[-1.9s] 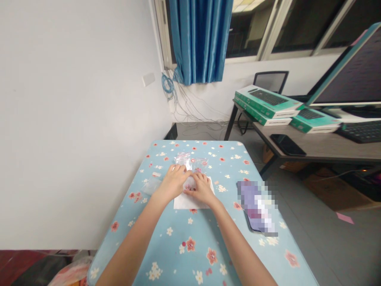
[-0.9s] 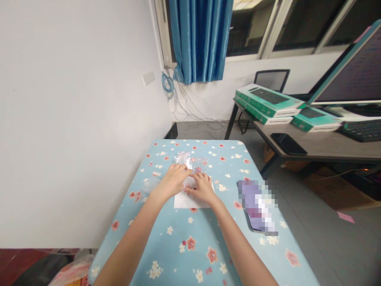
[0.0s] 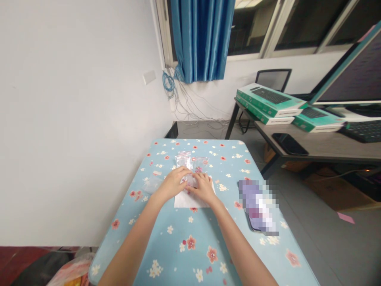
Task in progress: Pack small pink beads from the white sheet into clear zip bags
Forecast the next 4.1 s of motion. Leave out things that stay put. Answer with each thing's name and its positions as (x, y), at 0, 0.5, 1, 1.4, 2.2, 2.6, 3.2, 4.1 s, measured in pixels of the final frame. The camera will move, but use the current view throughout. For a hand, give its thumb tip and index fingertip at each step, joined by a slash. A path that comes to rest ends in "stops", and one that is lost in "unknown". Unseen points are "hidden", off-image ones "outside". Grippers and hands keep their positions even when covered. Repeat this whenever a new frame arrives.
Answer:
clear zip bag: (189, 181) (190, 179) (185, 181) (176, 176) (152, 186) (156, 189) (154, 185) (154, 185)
left hand: (184, 181)/(194, 174) (185, 178)/(192, 172) (182, 183)/(183, 175) (170, 180)/(171, 174) (151, 182)/(152, 178) (153, 186)/(155, 183) (176, 173)/(178, 170) (197, 168)/(198, 168)
right hand: (185, 186)/(190, 175) (185, 187)/(190, 173) (186, 189)/(189, 175) (183, 185)/(185, 170) (168, 187)/(166, 180) (168, 187)/(168, 184) (206, 169)/(207, 167) (207, 169)/(207, 168)

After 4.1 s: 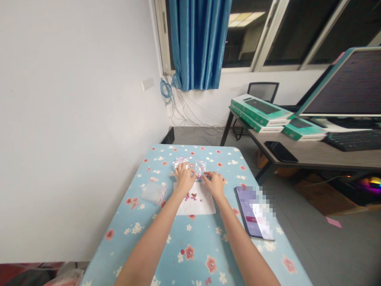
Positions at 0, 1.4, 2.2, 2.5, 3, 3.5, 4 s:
clear zip bag: (198, 174) (187, 189) stops
left hand: (194, 174)/(195, 174) (179, 186)/(172, 181) (187, 190)/(186, 189) (186, 189)/(187, 191) (184, 189)/(185, 192) (183, 191)/(185, 195) (183, 193)/(186, 198)
right hand: (204, 175)/(204, 174) (193, 185)/(195, 190) (186, 192)/(189, 195) (186, 193)/(188, 195) (189, 188)/(189, 191) (188, 191)/(187, 192) (193, 184)/(192, 185)

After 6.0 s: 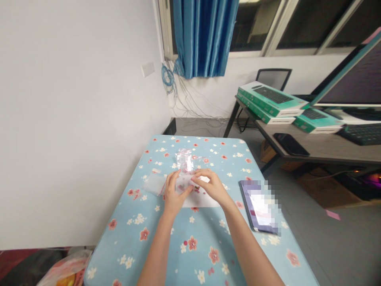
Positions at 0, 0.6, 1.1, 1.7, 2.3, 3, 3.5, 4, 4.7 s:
clear zip bag: (186, 182) (186, 181) (187, 181) (188, 180) (190, 179) (193, 179) (195, 177) (197, 175) (200, 174)
left hand: (190, 184)/(180, 170) (179, 178)/(176, 177) (179, 178)/(178, 177) (180, 178)/(178, 174) (180, 178)/(180, 176) (184, 175)/(182, 171) (186, 176)/(187, 170) (190, 174)/(190, 168) (194, 177)/(193, 169)
right hand: (193, 178)/(193, 180) (197, 173)/(195, 179) (196, 175)/(197, 179) (199, 175)/(200, 176) (201, 179)/(200, 179) (201, 180)/(201, 182) (201, 180)/(201, 183) (203, 178)/(204, 180) (204, 176)/(205, 176)

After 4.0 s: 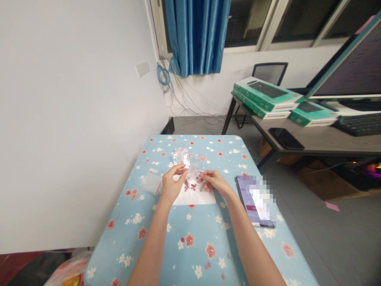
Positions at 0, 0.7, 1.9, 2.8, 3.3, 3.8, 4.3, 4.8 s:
clear zip bag: (193, 173) (196, 172) (196, 171) (180, 166) (151, 182) stops
left hand: (185, 172)/(185, 166) (190, 175)/(189, 168) (189, 176)/(190, 171) (180, 175)/(170, 174) (153, 188)/(150, 187) (161, 188)/(162, 183) (187, 178)/(190, 173) (193, 177)/(195, 175)
right hand: (200, 176)/(201, 177) (201, 173)/(202, 173) (200, 172)/(201, 175) (194, 172)/(193, 173) (163, 179)/(165, 184) (181, 172)/(180, 174) (204, 169)/(204, 168) (204, 175)/(200, 176)

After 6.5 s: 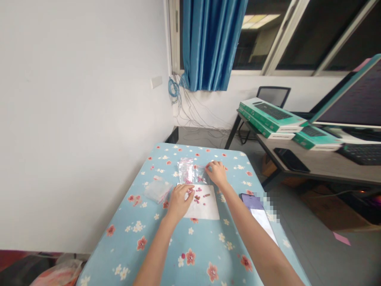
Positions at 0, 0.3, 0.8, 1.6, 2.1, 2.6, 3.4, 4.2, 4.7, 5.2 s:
clear zip bag: (202, 174) (202, 173) (194, 180) (194, 181) (196, 181) (196, 183) (199, 181) (202, 183) (199, 183) (197, 181)
left hand: (192, 192)/(195, 188) (193, 182)/(194, 179) (196, 174)/(195, 176) (195, 176)/(193, 178) (197, 179)/(195, 182) (192, 179)/(193, 182) (200, 191)/(203, 168) (209, 205)/(208, 173) (208, 197)/(200, 175) (200, 184)/(199, 173)
right hand: (207, 168)/(206, 168) (207, 170)/(207, 171) (196, 180)/(195, 181) (196, 175)/(194, 178) (198, 176)/(197, 179) (199, 177)/(198, 181) (205, 178)/(203, 181) (206, 180)/(205, 184) (206, 178)/(204, 179) (197, 183)/(196, 175)

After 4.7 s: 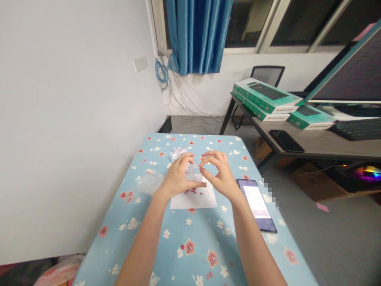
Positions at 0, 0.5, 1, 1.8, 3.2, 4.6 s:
left hand: (205, 186)/(195, 165) (196, 174)/(194, 162) (183, 177)/(190, 167) (179, 176)/(189, 172) (178, 178)/(193, 170) (185, 171)/(191, 164)
right hand: (201, 168)/(199, 168) (193, 174)/(191, 165) (195, 171)/(193, 171) (191, 178)/(195, 181) (196, 181)/(199, 175) (196, 180)/(199, 179)

